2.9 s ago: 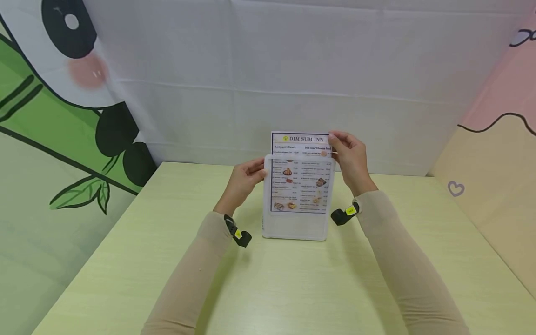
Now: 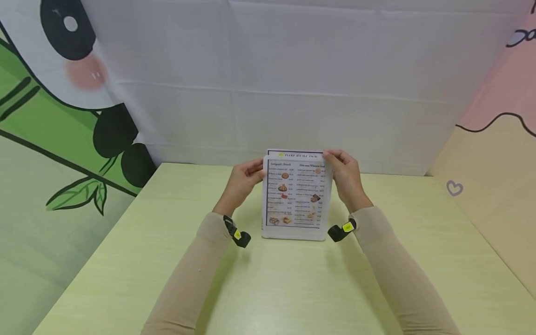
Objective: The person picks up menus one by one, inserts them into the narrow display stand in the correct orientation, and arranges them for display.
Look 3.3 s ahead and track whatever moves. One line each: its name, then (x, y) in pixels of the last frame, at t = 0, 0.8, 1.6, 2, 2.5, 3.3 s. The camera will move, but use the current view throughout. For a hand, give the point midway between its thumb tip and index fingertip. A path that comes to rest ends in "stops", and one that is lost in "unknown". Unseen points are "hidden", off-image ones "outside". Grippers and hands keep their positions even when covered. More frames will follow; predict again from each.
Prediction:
dim sum menu sheet: (295, 190) (295, 198) (297, 200) stops

